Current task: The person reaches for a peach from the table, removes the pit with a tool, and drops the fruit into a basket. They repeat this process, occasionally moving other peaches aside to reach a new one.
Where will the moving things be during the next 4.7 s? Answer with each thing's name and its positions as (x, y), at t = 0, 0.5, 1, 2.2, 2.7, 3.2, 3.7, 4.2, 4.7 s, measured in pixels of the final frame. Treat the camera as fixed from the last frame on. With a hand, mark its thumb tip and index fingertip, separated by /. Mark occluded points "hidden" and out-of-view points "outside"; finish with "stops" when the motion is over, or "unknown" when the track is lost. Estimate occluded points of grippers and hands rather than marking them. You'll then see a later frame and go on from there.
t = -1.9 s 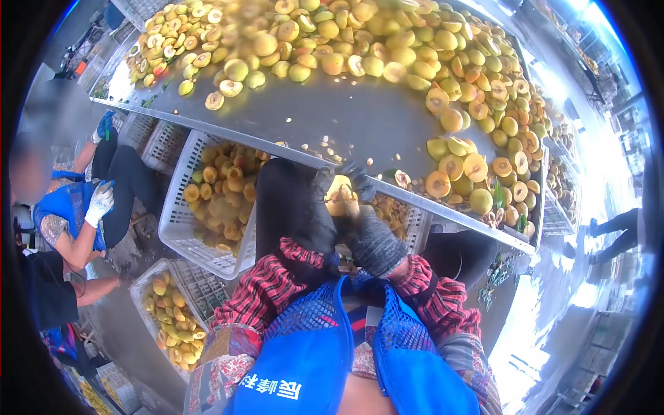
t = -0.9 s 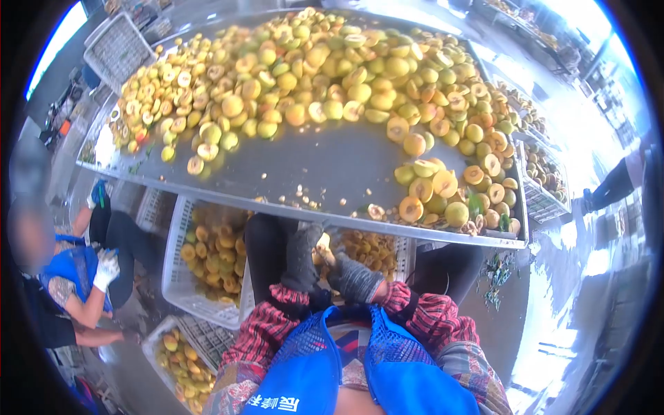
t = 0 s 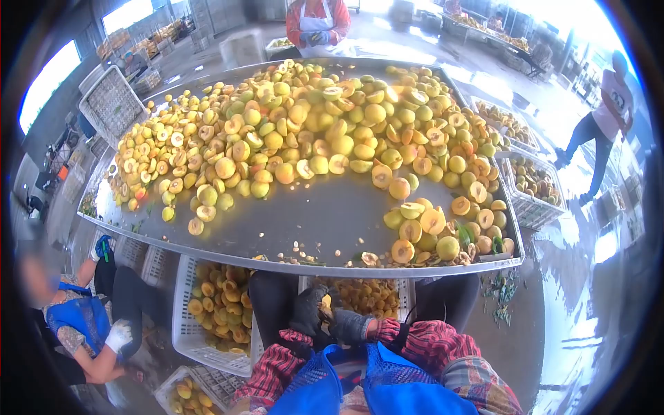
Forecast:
wooden-handled pitting tool: (327, 312) (333, 308) hidden (347, 303) (345, 299) (345, 302) (337, 299) (329, 301) (366, 307)
yellow peach half: (326, 303) (332, 298) (334, 302) (340, 295) (342, 284) (343, 287) (334, 284) (304, 288) hidden
left hand: (327, 298)/(328, 289) (339, 299)/(337, 286) (331, 289)/(342, 290) (337, 285)/(350, 279) (341, 286)/(337, 270) (341, 286)/(347, 273) (322, 268)/(337, 262) (308, 281)/(302, 269) (311, 236)/(309, 224)
right hand: (331, 330)/(329, 327) (342, 333)/(343, 328) (344, 333)/(340, 329) (350, 331)/(351, 321) (347, 321)/(347, 313) (345, 324)/(347, 319) (342, 316)/(333, 321) (335, 321)/(325, 319) (363, 324)/(365, 317)

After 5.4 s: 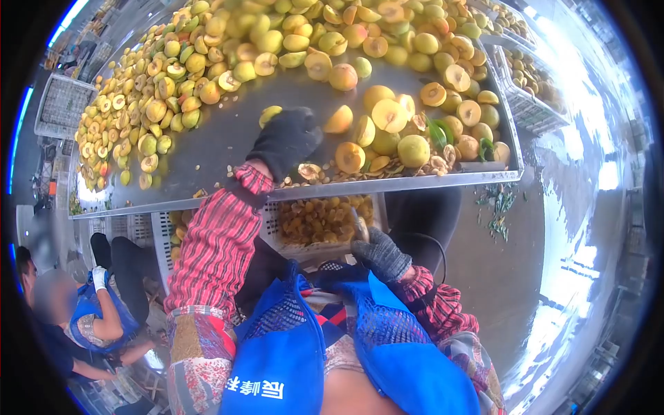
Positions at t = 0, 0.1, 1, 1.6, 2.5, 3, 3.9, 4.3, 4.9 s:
wooden-handled pitting tool: (360, 226) (358, 226) (374, 221) (285, 224) (284, 230) (282, 230) (280, 245) (282, 241) (264, 237)
yellow peach half: (350, 158) (351, 159) (284, 183) (272, 212) (281, 218) (272, 220) (287, 233) (280, 228) (277, 218)
left hand: (320, 134)/(311, 116) (346, 155)/(337, 139) (273, 180)/(287, 164) (276, 217)/(270, 194) (272, 219)/(273, 204) (258, 215)/(259, 205) (274, 219)/(282, 216) (264, 217)/(279, 213) (258, 207)/(267, 211)
right hand: (354, 248)/(356, 249) (352, 247)/(355, 248) (364, 239)/(363, 230) (291, 249)/(295, 233) (289, 255)/(287, 245) (287, 250)/(285, 241) (283, 261)/(280, 252) (297, 267)/(296, 263) (269, 256)/(271, 263)

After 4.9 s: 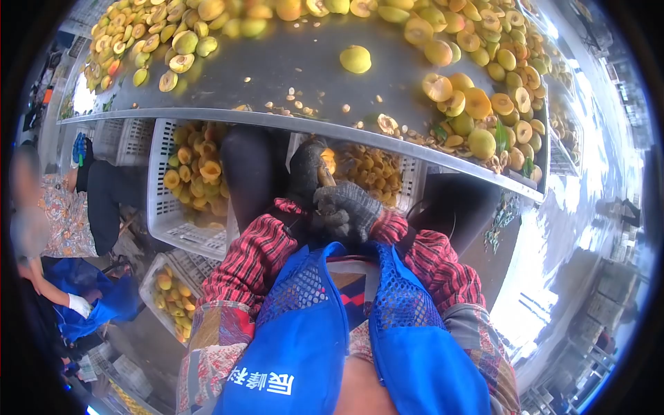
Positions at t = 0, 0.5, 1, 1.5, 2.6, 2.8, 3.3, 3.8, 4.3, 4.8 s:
wooden-handled pitting tool: (326, 177) (345, 172) (362, 189) (412, 198) (365, 169) (361, 167) (356, 166) (345, 184) (344, 189) (339, 193)
yellow peach half: (327, 162) (302, 165) hidden hidden hidden hidden hidden hidden hidden hidden
yellow peach half: (437, 87) (437, 87) (437, 87) (441, 86) (336, 157) (338, 157) (343, 162) (335, 179) (341, 180) (338, 183)
left hand: (320, 143)/(328, 151) (313, 151)/(312, 132) (357, 70)/(355, 57) (456, 85)/(446, 83) (349, 154)/(349, 135) (351, 163)/(353, 141) (351, 154)/(352, 135) (351, 173)/(355, 160) (346, 170)/(348, 157) (345, 164)/(349, 167)
right hand: (327, 201)/(324, 209) (339, 201)/(339, 194) (361, 213)/(366, 212) (406, 220)/(403, 211) (367, 198)/(371, 175) (364, 195)/(365, 174) (357, 194)/(352, 165) (354, 208)/(339, 173) (351, 215)/(340, 191) (337, 216)/(330, 202)

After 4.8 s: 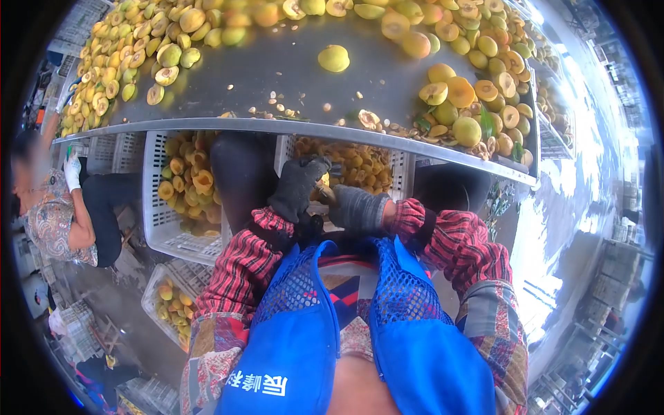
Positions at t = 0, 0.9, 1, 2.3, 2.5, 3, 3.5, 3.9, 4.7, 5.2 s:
wooden-handled pitting tool: (325, 191) (316, 178) (317, 178) (312, 176) (313, 176) (317, 174) (318, 171) (319, 178) (323, 182) (313, 182)
yellow peach half: (323, 182) (317, 161) (316, 160) (306, 159) (306, 160) (311, 159) (315, 156) (314, 164) (320, 168) (305, 168)
left hand: (327, 162)/(332, 165) (307, 147)/(310, 143) (303, 144)/(309, 142) (298, 149)/(303, 146) (310, 158)/(299, 143) (309, 153)/(305, 142) (311, 153)/(313, 146) (320, 166)/(313, 149) (320, 167)/(315, 154) (303, 150)/(312, 150)
right hand: (325, 215)/(317, 200) (315, 201)/(326, 210) (315, 200)/(326, 210) (317, 202)/(321, 208) (323, 199)/(327, 195) (323, 194)/(319, 189) (324, 191)/(328, 197) (325, 197)/(332, 203) (321, 209)/(323, 211) (315, 204)/(317, 200)

